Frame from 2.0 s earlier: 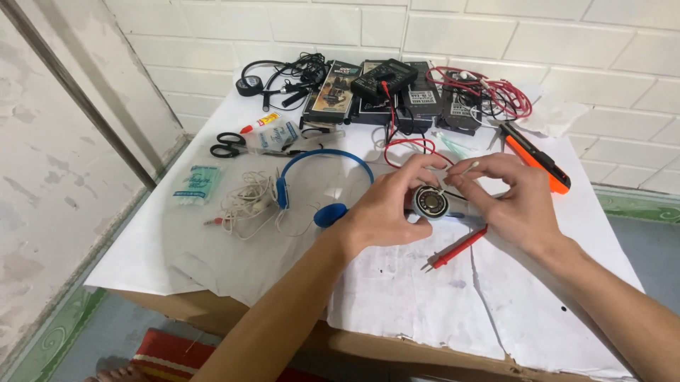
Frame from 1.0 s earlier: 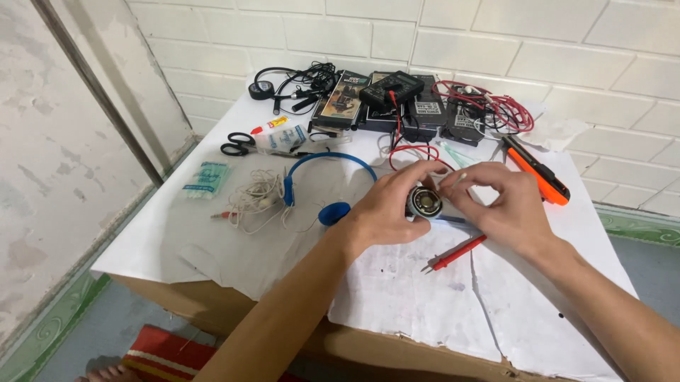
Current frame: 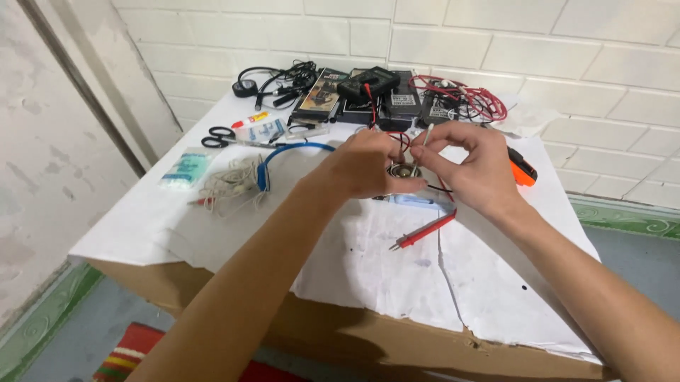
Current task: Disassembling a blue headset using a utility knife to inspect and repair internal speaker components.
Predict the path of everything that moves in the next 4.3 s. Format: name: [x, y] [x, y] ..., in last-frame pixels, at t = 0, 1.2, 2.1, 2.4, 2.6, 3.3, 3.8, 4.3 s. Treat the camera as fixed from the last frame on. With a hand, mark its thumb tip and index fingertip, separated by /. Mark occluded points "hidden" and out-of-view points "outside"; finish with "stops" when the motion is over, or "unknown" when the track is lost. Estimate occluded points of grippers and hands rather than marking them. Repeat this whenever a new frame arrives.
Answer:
light blue round earcup housing: [403, 173] [412, 153] [399, 150] [387, 158] [380, 161] [380, 201] [370, 200] [405, 147]
round metal speaker driver: [403, 171] [413, 151] [401, 150] [389, 157] [382, 160] [381, 199] [372, 198] [406, 145]
cotton swab: [423, 146] [449, 137] [427, 122] hidden hidden hidden [405, 187] [428, 119]
left hand: [427, 188]/[401, 173] [412, 170]/[434, 120] [404, 170]/[413, 114] [391, 185]/[400, 123] [386, 190]/[387, 122] [390, 228]/[381, 181] [381, 226]/[376, 163] [426, 167]/[425, 113]
right hand: [413, 153]/[415, 142] [436, 145]/[432, 138] [412, 125]/[411, 118] [406, 136]/[405, 138] [404, 144]/[403, 143] [391, 177]/[394, 175] [396, 186]/[398, 182] [422, 120]/[423, 123]

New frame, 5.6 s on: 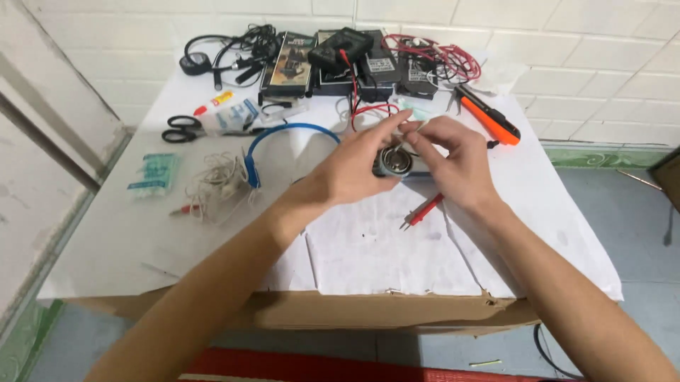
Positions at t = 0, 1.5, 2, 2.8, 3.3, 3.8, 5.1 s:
light blue round earcup housing: [394, 162] [386, 187] [383, 188] [379, 192] [377, 190] [378, 188] [377, 195]
round metal speaker driver: [396, 160] [389, 185] [385, 186] [382, 191] [379, 188] [380, 187] [378, 194]
cotton swab: [409, 135] [401, 151] [391, 168] [390, 172] [392, 169] [397, 167] [390, 176]
left hand: [399, 182]/[413, 111] [392, 208]/[392, 154] [401, 205]/[373, 178] [390, 210]/[369, 187] [385, 208]/[378, 182] [381, 207]/[385, 176] [386, 216]/[374, 183]
right hand: [411, 137]/[408, 134] [404, 153]/[400, 146] [392, 175]/[388, 165] [389, 178]/[387, 171] [392, 174]/[388, 168] [395, 170]/[382, 166] [391, 184]/[390, 182]

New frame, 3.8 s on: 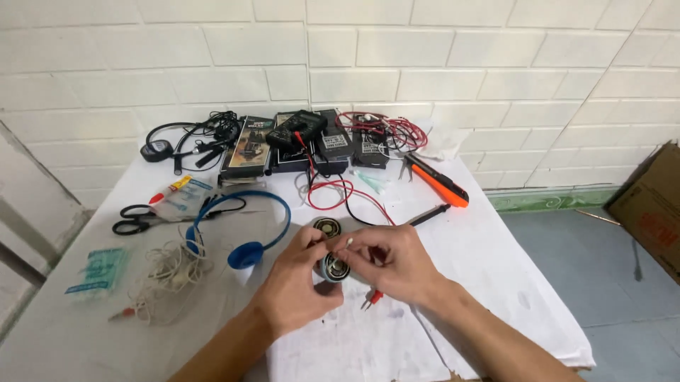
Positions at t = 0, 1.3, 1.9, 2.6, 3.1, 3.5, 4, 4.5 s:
light blue round earcup housing: [334, 267] [334, 274] [330, 253] [332, 241] [341, 232] [340, 235] [334, 251] [333, 252]
round metal speaker driver: [336, 266] [335, 273] [331, 253] [333, 241] [342, 233] [340, 237] [338, 250] [356, 252]
cotton swab: [344, 250] [340, 259] [371, 220] hidden hidden hidden hidden hidden
left hand: [338, 287]/[340, 254] [345, 296]/[331, 261] [340, 272]/[331, 231] [342, 266]/[336, 216] [326, 234]/[337, 232] [321, 227]/[335, 229] [322, 236]/[329, 247] [322, 238]/[326, 254]
right hand: [342, 253]/[329, 251] [342, 266]/[340, 264] [368, 213]/[357, 213] [343, 238]/[339, 237] [347, 230]/[344, 240] [347, 232]/[335, 243] [342, 265]/[329, 231] [346, 262]/[350, 242]

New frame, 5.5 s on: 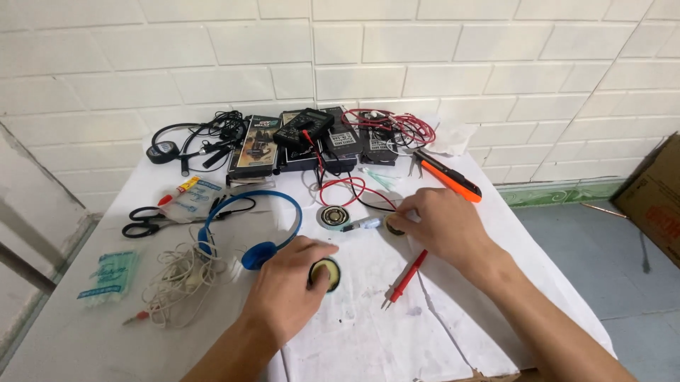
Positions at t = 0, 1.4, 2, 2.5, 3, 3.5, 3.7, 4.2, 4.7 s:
light blue round earcup housing: [324, 275] [342, 270] [350, 271] [348, 272] [348, 274] [346, 274] stops
round metal speaker driver: [396, 224] hidden [325, 246] stops
cotton swab: hidden [363, 224] [357, 260] [362, 269] [358, 278] [359, 277] [358, 273] [353, 277] [354, 271]
left hand: [323, 267]/[334, 249] [352, 293]/[347, 254] [363, 285]/[338, 259] [357, 291]/[341, 261] [358, 289]/[341, 261] [361, 284]/[339, 265] [358, 284]/[337, 266] [353, 282]/[341, 257] [341, 289]/[342, 254]
right hand: [391, 218]/[400, 222] [368, 224]/[363, 221] [359, 265]/[354, 254] [368, 274]/[370, 268] [368, 284]/[366, 281] [377, 280]/[369, 280] [371, 275]/[365, 270] [363, 280]/[365, 280] [364, 274]/[367, 271]

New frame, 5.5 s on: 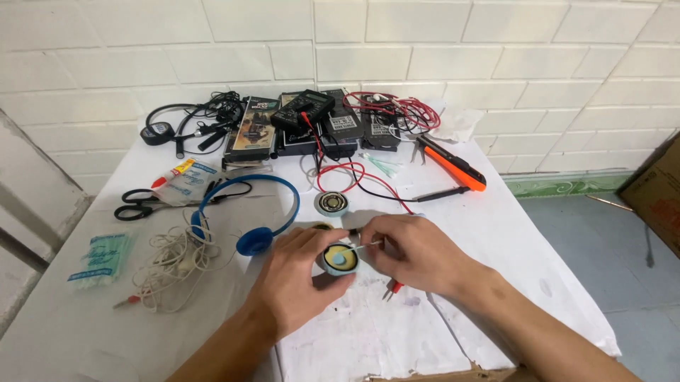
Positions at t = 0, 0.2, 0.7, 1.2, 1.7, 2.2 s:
light blue round earcup housing: [339, 259] [333, 245] [338, 251] [331, 273] stops
cotton swab: [364, 246] [350, 240] [352, 251] [348, 263] [344, 276] [339, 269]
left hand: [351, 276]/[347, 234] [340, 266]/[343, 222] [347, 272]/[347, 227] [362, 292]/[329, 260] [360, 290]/[333, 260] [319, 290]/[321, 266]
right hand: [370, 252]/[367, 248] [367, 244]/[356, 239] [366, 252]/[356, 248] [363, 262]/[358, 264] [359, 271]/[354, 273] [355, 269]/[352, 268]

